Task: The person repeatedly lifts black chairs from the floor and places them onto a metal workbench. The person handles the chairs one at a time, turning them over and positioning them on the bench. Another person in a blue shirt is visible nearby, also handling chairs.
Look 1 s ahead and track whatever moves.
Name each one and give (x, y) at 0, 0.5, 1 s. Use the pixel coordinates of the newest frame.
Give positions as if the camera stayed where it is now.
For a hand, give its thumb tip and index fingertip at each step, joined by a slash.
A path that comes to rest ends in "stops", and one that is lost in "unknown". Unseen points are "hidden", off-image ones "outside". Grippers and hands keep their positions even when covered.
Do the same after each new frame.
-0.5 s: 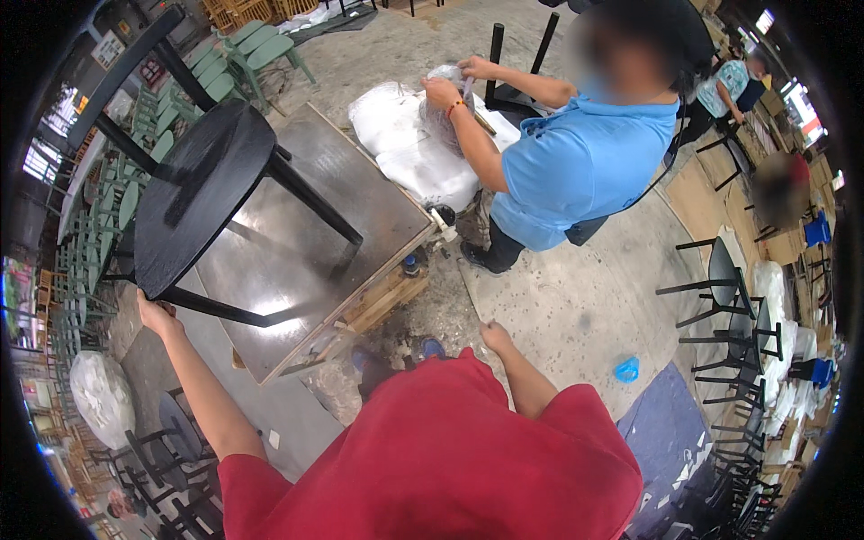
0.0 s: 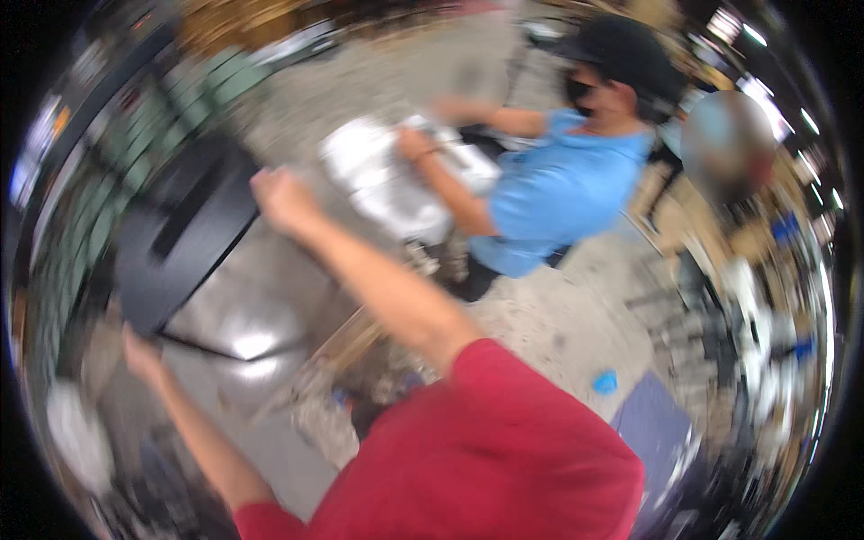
left hand: (123, 337)/(132, 337) (119, 343)/(136, 345) (135, 324)/(137, 315)
right hand: (246, 183)/(261, 196) (249, 187)/(260, 199) (412, 342)/(415, 342)

